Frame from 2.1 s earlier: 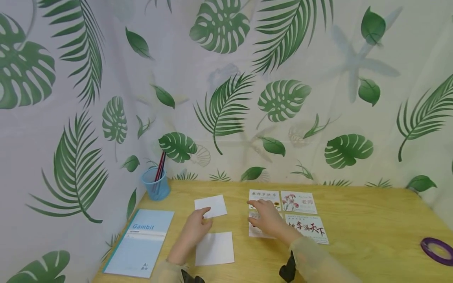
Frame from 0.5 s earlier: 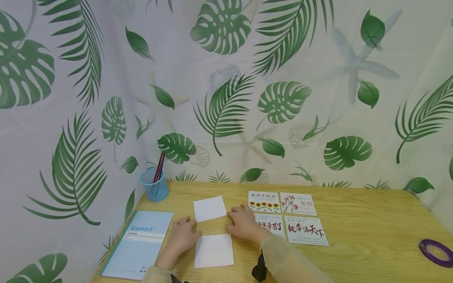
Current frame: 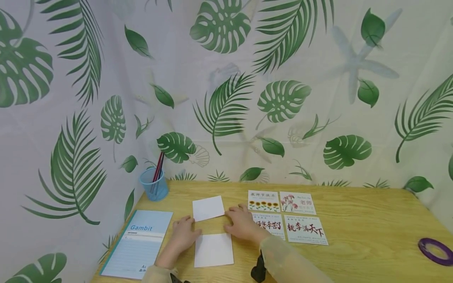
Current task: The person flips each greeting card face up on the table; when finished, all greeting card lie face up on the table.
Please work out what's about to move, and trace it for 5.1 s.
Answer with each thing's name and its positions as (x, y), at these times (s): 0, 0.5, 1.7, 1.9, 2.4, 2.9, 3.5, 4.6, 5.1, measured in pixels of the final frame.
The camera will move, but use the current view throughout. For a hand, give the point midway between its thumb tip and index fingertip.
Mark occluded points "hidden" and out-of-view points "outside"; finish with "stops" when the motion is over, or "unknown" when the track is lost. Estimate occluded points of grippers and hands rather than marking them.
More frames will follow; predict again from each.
greeting card with red plum blossoms: (208, 208) (210, 207) (212, 210) (212, 210) (213, 211) (215, 211) (215, 211) (216, 207) (219, 203)
left hand: (207, 218) (208, 218) (210, 221) (210, 221) (210, 221) (210, 218) (210, 213) (208, 202) (212, 195)
right hand: (233, 213) (233, 209) (235, 210) (234, 210) (232, 209) (234, 208) (236, 204) (240, 197) (243, 193)

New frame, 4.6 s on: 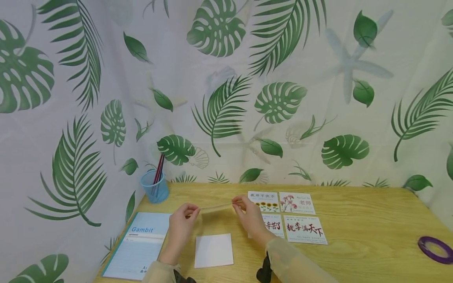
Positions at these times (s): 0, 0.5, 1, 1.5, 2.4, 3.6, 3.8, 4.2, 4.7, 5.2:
greeting card with red plum blossoms: (216, 208) (219, 204) (224, 201) (229, 204) (230, 200) stops
left hand: (208, 203) (211, 196) (217, 193) (220, 194) (222, 195) (224, 197) stops
right hand: (239, 198) (242, 194) (247, 191) (251, 193) stops

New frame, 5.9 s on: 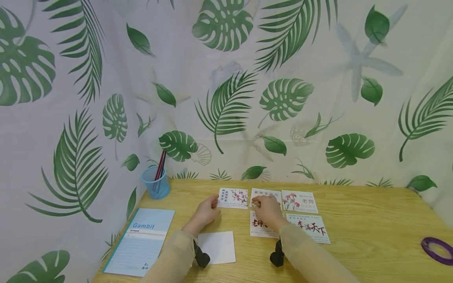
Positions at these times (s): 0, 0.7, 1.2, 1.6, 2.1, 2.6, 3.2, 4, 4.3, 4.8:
left hand: (227, 197) (222, 198) (217, 207) (217, 218) (216, 231) (218, 240) stops
right hand: (258, 197) (258, 200) (254, 204) (252, 211) (243, 225) (236, 238) (233, 243) stops

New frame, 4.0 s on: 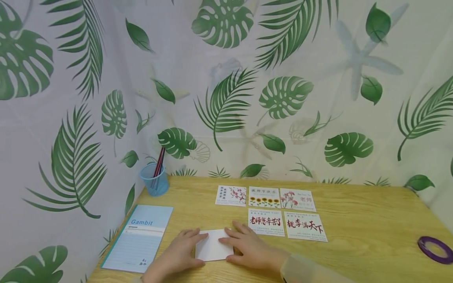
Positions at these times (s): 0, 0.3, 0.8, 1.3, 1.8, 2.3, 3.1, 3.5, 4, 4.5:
greeting card with red calligraphy: (214, 244) (214, 244) (215, 242) (215, 240) (217, 237) (218, 233) (215, 228) (214, 226) (218, 225) (221, 225)
left hand: (216, 241) (217, 241) (218, 238) (217, 236) (216, 229) (214, 225) (209, 224) (207, 220) (209, 217) (212, 216)
right hand: (229, 240) (230, 239) (231, 237) (232, 234) (234, 226) (237, 220) (241, 215) (241, 216) (243, 216) (245, 216)

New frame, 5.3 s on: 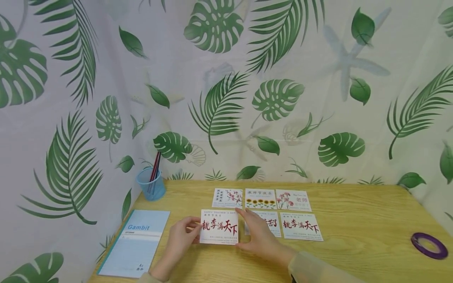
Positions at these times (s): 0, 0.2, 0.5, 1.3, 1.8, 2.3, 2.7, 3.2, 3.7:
greeting card with red calligraphy: (219, 226) (220, 225) (221, 223) (224, 223) stops
left hand: (211, 217) (212, 216) (212, 214) (215, 214) (216, 213) stops

